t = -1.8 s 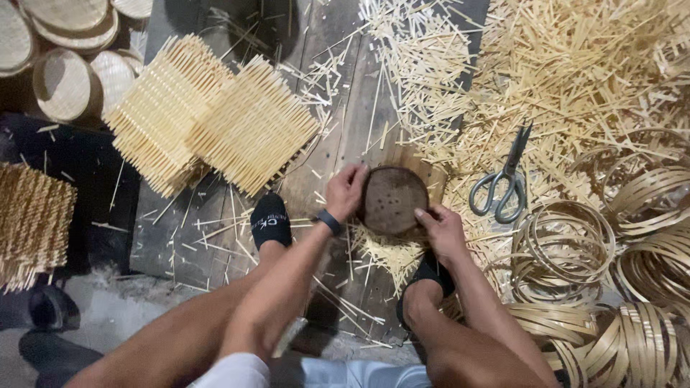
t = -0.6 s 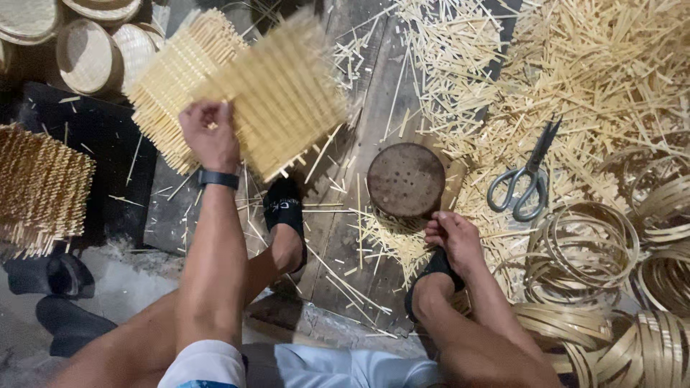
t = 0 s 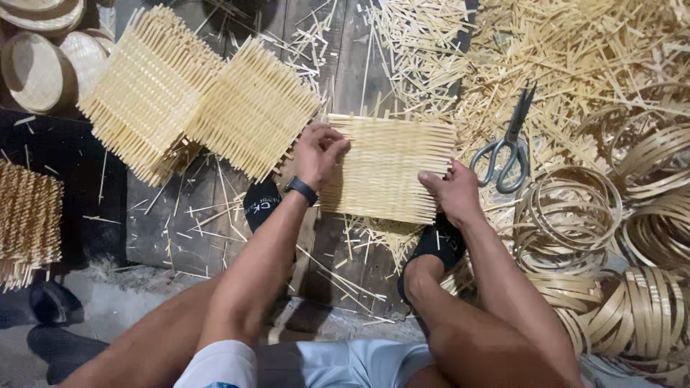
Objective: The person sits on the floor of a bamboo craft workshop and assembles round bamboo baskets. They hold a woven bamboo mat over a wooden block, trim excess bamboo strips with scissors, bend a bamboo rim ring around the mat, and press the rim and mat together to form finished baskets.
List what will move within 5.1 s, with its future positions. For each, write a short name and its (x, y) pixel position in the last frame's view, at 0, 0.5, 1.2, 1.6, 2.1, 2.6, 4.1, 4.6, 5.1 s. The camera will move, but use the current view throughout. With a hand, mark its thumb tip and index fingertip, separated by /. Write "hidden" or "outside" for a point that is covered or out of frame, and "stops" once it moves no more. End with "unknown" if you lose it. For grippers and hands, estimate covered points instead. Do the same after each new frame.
woven bamboo mat: (386, 169) (386, 169) (389, 173) (389, 173) (389, 173) (389, 173) (389, 173) (389, 173) (404, 158)
bamboo rim ring: hidden hidden (570, 219) (586, 201) (431, 282) (405, 127) (386, 167) (388, 167) (401, 165)
left hand: (348, 141)/(342, 136) (346, 171)/(330, 158) (310, 143)/(277, 124) (464, 203)/(477, 187) (403, 143)/(392, 209) (316, 107)/(337, 119) (347, 156)/(342, 150) (350, 157)/(346, 150) (389, 130)/(390, 121)
right hand: (423, 171)/(425, 163) (421, 178)/(428, 169) (550, 238)/(550, 234) (594, 212)/(577, 201) (413, 203)/(426, 208) (506, 135)/(457, 139) (426, 164)/(431, 158) (427, 167)/(434, 161) (364, 208)/(374, 159)

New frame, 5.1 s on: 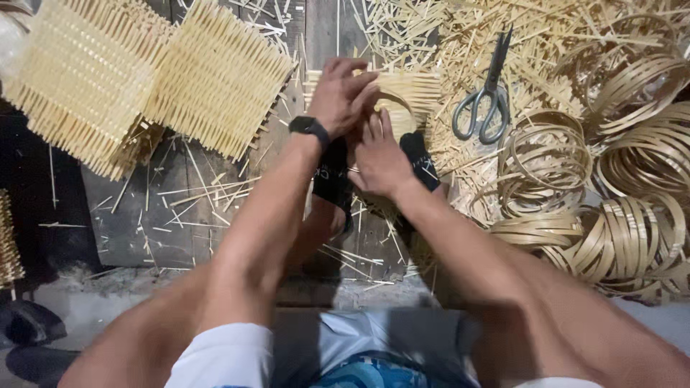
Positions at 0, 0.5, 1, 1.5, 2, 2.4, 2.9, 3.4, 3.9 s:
round wooden mold block: hidden hidden hidden hidden (369, 118) (373, 119) (377, 119) (381, 120) (387, 125)
woven bamboo mat: (386, 113) (391, 123) (372, 143) (370, 134) (395, 135) (404, 131) (409, 130) (407, 147) (379, 88)
bamboo rim ring: (384, 121) (385, 124) (372, 138) (370, 134) (369, 121) (370, 123) (376, 118) (377, 116) (386, 122)
metal scissors: (489, 88) (489, 88) (489, 88) (489, 88) (489, 88) (482, 103) (472, 139) (443, 137) (434, 121)
left hand: (368, 84)/(368, 75) (369, 95)/(372, 88) (369, 88)/(367, 90) (367, 88)/(364, 95) (357, 158)/(363, 153) (388, 141)/(368, 91) (391, 157)/(365, 98) (391, 148)/(361, 96) (391, 154)/(373, 98)
right hand: (351, 170)/(355, 117) (349, 174)/(352, 143) (377, 92)/(385, 87) (404, 78)/(411, 99) (463, 128)/(474, 123) (456, 136)/(468, 133) (441, 150)/(436, 157) (432, 160)/(461, 140) (450, 144)/(465, 129)

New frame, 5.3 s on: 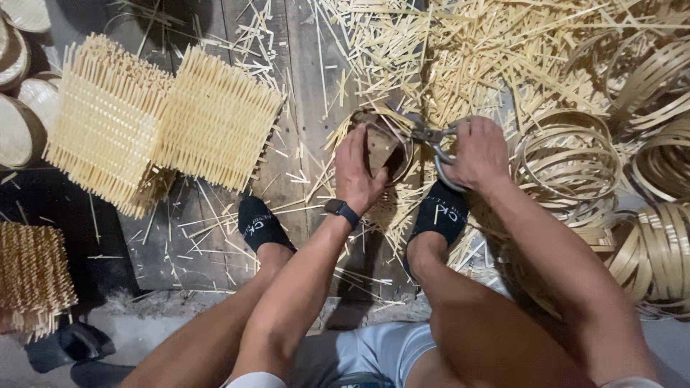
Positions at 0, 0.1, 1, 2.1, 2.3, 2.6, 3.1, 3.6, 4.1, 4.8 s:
round wooden mold block: (383, 148) (380, 147) (368, 144) (364, 144) (372, 147) (377, 151) (372, 151) (365, 154) (384, 166) (383, 166)
woven bamboo mat: (383, 121) (380, 119) (363, 114) hidden hidden hidden hidden hidden hidden hidden
bamboo rim ring: (381, 148) (378, 146) (367, 144) (363, 144) (371, 147) (372, 150) (369, 151) (367, 151) (385, 160) (383, 166)
metal scissors: (429, 136) (431, 135) (436, 133) (436, 135) (425, 132) (427, 134) (424, 133) (481, 110) stops
left hand: (381, 168)/(358, 123) (377, 169)/(359, 125) (385, 167)/(342, 124) (378, 171)/(348, 118) (377, 176)/(361, 123) (363, 177)/(378, 126) (380, 186)/(385, 139) (343, 122)/(331, 113) (374, 126)/(370, 119) (350, 161)/(349, 165)
right hand: (449, 157)/(466, 129) (454, 154)/(461, 135) (449, 151)/(461, 133) (445, 148)/(460, 132) (444, 151)/(453, 128) (445, 151)/(452, 122) (450, 144)/(453, 131) (462, 130)/(505, 106) (411, 148)/(419, 146) (419, 163)/(422, 161)

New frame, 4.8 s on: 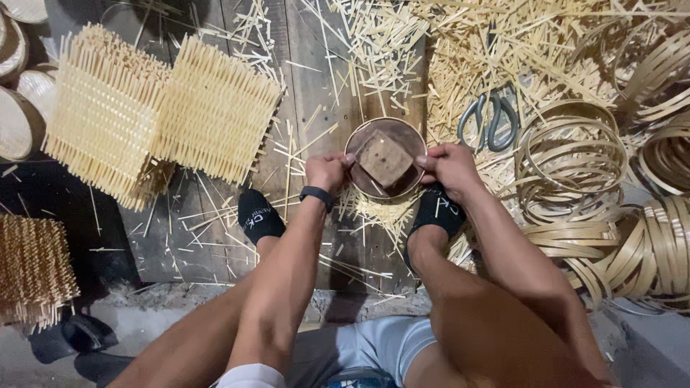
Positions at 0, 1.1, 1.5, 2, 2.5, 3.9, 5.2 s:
round wooden mold block: (385, 158) (401, 155) (405, 151) (427, 155) (448, 155) (361, 138) hidden
woven bamboo mat: hidden (385, 127) (386, 121) (355, 145) (349, 152) hidden hidden
bamboo rim ring: (385, 158) (388, 136) (389, 135) (355, 145) (349, 152) hidden hidden
woven bamboo mat: (216, 110) (216, 110) (216, 110) (216, 110) (216, 110) (202, 95) (353, 144)
left hand: (351, 154)/(350, 157) (375, 137)/(372, 127) (376, 131)/(380, 123) (318, 120)/(325, 141) (319, 144)/(317, 146) (261, 146)/(227, 111) (317, 153)/(311, 145)
right hand: (421, 155)/(425, 154) (391, 161)/(397, 144) (400, 154)/(400, 143) (443, 159)/(431, 152) (469, 159)/(449, 154) (408, 155)/(403, 164) (398, 141)/(401, 142)

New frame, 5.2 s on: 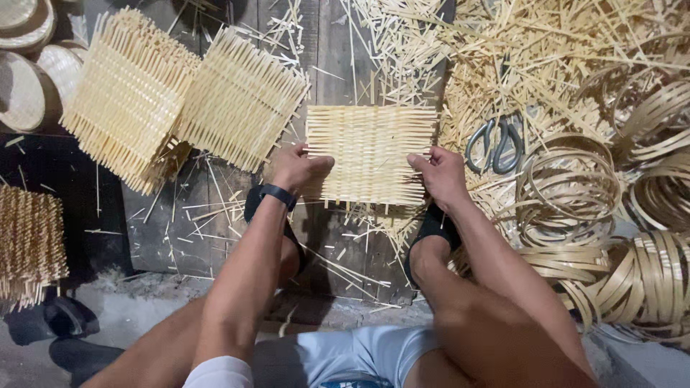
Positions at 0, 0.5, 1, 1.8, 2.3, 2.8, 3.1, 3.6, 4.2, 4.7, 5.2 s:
bamboo rim ring: hidden hidden hidden (568, 167) (437, 259) (376, 159) (391, 171) (373, 159) (373, 148) stops
left hand: (329, 161)/(322, 153) (361, 193)/(370, 157) (355, 186)/(366, 168) (516, 200)/(532, 170) (397, 169)/(417, 171) (311, 109)/(340, 111) (333, 121)/(346, 139) (313, 116)/(322, 135) (333, 146)/(327, 137) (334, 146)/(328, 141) (337, 148)/(332, 141)
right hand: (409, 157)/(411, 158) (409, 161)/(410, 162) (489, 170)/(506, 161) (553, 184)/(565, 185) (419, 216)/(424, 199) (400, 232)/(405, 226) (451, 124)/(437, 150) (425, 152)/(428, 137) (412, 146)/(415, 138) (413, 147)/(419, 139) (416, 148)/(423, 142)

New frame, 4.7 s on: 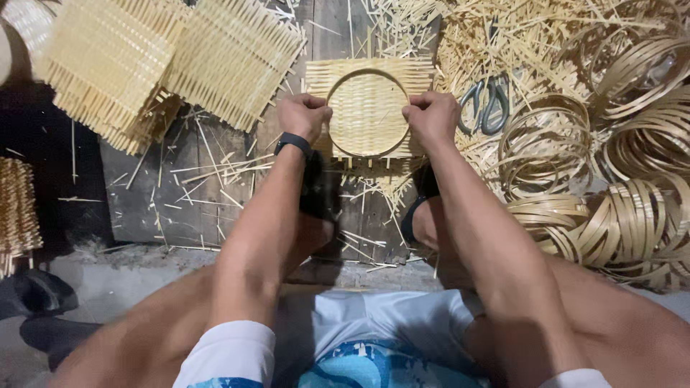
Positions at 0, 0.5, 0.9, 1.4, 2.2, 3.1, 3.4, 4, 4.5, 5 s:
metal scissors: (484, 92) (484, 92) (484, 92) (484, 92) (484, 92) (484, 92) (482, 92) (479, 93) (512, 147) (552, 38)
woven bamboo mat: (368, 110) (368, 110) (368, 110) (385, 95) (375, 115) (371, 115) (374, 114) (406, 128) (404, 133) (414, 118)
bamboo rim ring: (368, 113) (370, 114) (369, 117) (383, 115) (373, 126) (369, 126) (370, 120) (368, 112) (370, 118) (372, 117)
left hand: (328, 111)/(323, 105) (331, 113)/(326, 105) (329, 107)/(326, 100) (373, 76)/(372, 75) (377, 75)/(370, 88) (367, 71)/(350, 101) (373, 78)/(363, 87) (359, 148)/(356, 133) (372, 147)/(360, 95) (388, 141)/(364, 90)
right hand: (407, 109)/(413, 102) (410, 111)/(417, 105) (407, 115)/(413, 106) (348, 165)/(356, 122) (383, 81)/(389, 104) (383, 77)/(386, 104) (446, 51)/(451, 56) (463, 123)/(489, 108) (496, 169)/(510, 174) (540, 27)/(579, 45)

